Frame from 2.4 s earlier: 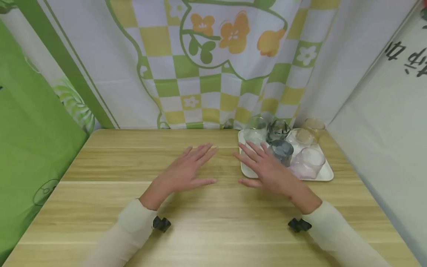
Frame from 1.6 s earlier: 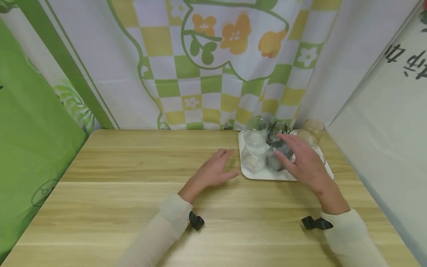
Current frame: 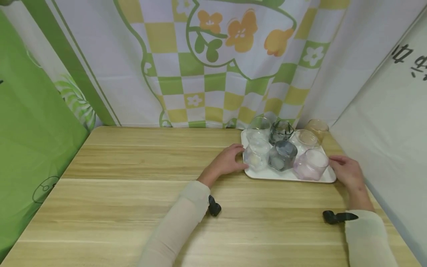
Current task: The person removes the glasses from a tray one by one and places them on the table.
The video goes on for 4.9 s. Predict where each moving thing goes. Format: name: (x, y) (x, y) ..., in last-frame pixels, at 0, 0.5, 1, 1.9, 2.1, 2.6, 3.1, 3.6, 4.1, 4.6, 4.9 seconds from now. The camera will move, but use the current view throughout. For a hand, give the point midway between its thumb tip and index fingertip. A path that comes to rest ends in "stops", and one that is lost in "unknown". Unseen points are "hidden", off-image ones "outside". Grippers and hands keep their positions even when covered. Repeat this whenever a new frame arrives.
white tray: (288, 157) (287, 157) (287, 157) (261, 156) (254, 156) (246, 156) (239, 155) stops
clear faceted glass: (257, 157) (256, 157) (256, 158) (229, 158) (222, 158) (214, 158) (206, 158) (204, 158) (205, 157) (204, 155) (204, 154)
clear rounded glass: (259, 131) (259, 131) (258, 132) (234, 133) (227, 133) (219, 133) (213, 132) stops
smoky gray faceted glass: (283, 156) (282, 156) (280, 156) (255, 156) (246, 156) (238, 156) (230, 156) stops
dark green glass: (282, 131) (281, 131) (280, 131) (257, 131) (249, 131) (241, 131) (234, 131) stops
pink faceted glass: (311, 165) (311, 164) (309, 165) (283, 164) (274, 164) (265, 164) (257, 163) stops
amber glass: (314, 133) (314, 133) (313, 133) (287, 133) (281, 132) (274, 132) (267, 131) stops
clear smooth glass: (301, 142) (301, 142) (299, 142) (275, 142) (267, 141) (258, 142) (251, 141) stops
left hand: (249, 157) (249, 157) (247, 158) (224, 158) (217, 158) (209, 159) (201, 158) (200, 158) (204, 156) (209, 148) (211, 149)
right hand: (331, 157) (329, 158) (329, 159) (304, 159) (296, 158) (288, 159) (280, 157) stops

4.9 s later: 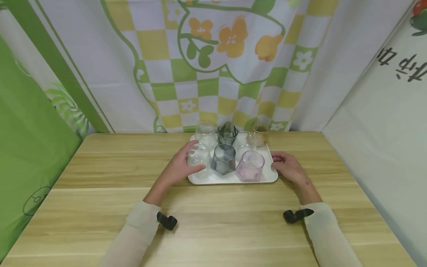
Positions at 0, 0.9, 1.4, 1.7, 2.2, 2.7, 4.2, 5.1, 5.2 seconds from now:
clear faceted glass: (198, 158) (196, 155) (181, 149) (168, 145) (142, 139) (126, 136) (123, 139) stops
left hand: (206, 153) (203, 149) (188, 145) (173, 139) (147, 131) (130, 127) (126, 131) (129, 127) (133, 126)

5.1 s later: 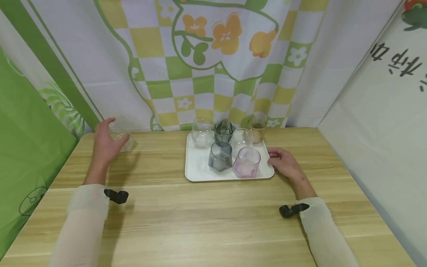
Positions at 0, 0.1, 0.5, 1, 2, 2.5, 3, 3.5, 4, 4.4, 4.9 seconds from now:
clear rounded glass: (203, 133) (203, 133) (203, 133) (203, 133) (202, 132) (204, 130) (204, 131) (205, 130) (203, 129) (193, 129) (176, 131)
left hand: (125, 126) (129, 125) (155, 127) (180, 134) (203, 129) (206, 127) (207, 127) (207, 128) (205, 127) (197, 127) (182, 129)

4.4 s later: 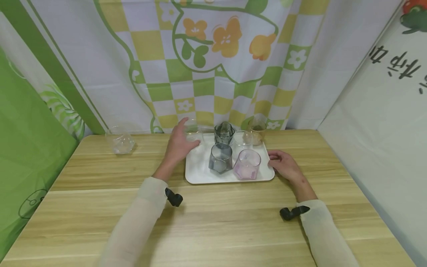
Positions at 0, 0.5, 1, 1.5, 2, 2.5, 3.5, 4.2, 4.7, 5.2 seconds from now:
clear rounded glass: (193, 131) (177, 133) (163, 137) (152, 138) (145, 139) stops
left hand: (197, 129) (182, 131) (167, 132) (155, 132) (149, 132) (149, 132) (147, 134) (149, 128) (167, 128) (197, 141)

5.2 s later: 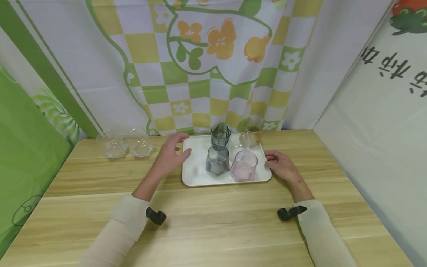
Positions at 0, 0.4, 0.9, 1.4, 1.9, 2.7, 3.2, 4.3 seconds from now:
smoky gray faceted glass: (218, 160) (218, 160) (218, 160) (218, 160) (218, 159) (218, 159) (217, 158) (193, 147)
left hand: (194, 143) (206, 150) (218, 153) (224, 152) (226, 152) (225, 153) (225, 151) (200, 140)

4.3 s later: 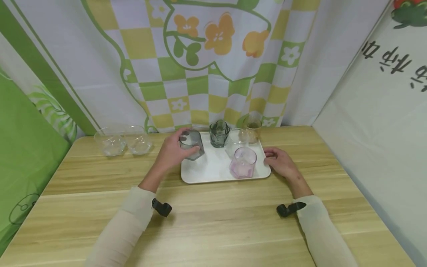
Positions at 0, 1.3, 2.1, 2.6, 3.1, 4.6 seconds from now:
smoky gray faceted glass: (191, 145) (166, 137) (164, 138) stops
left hand: (199, 137) (172, 129) (168, 129) (168, 131) (166, 131) (220, 145)

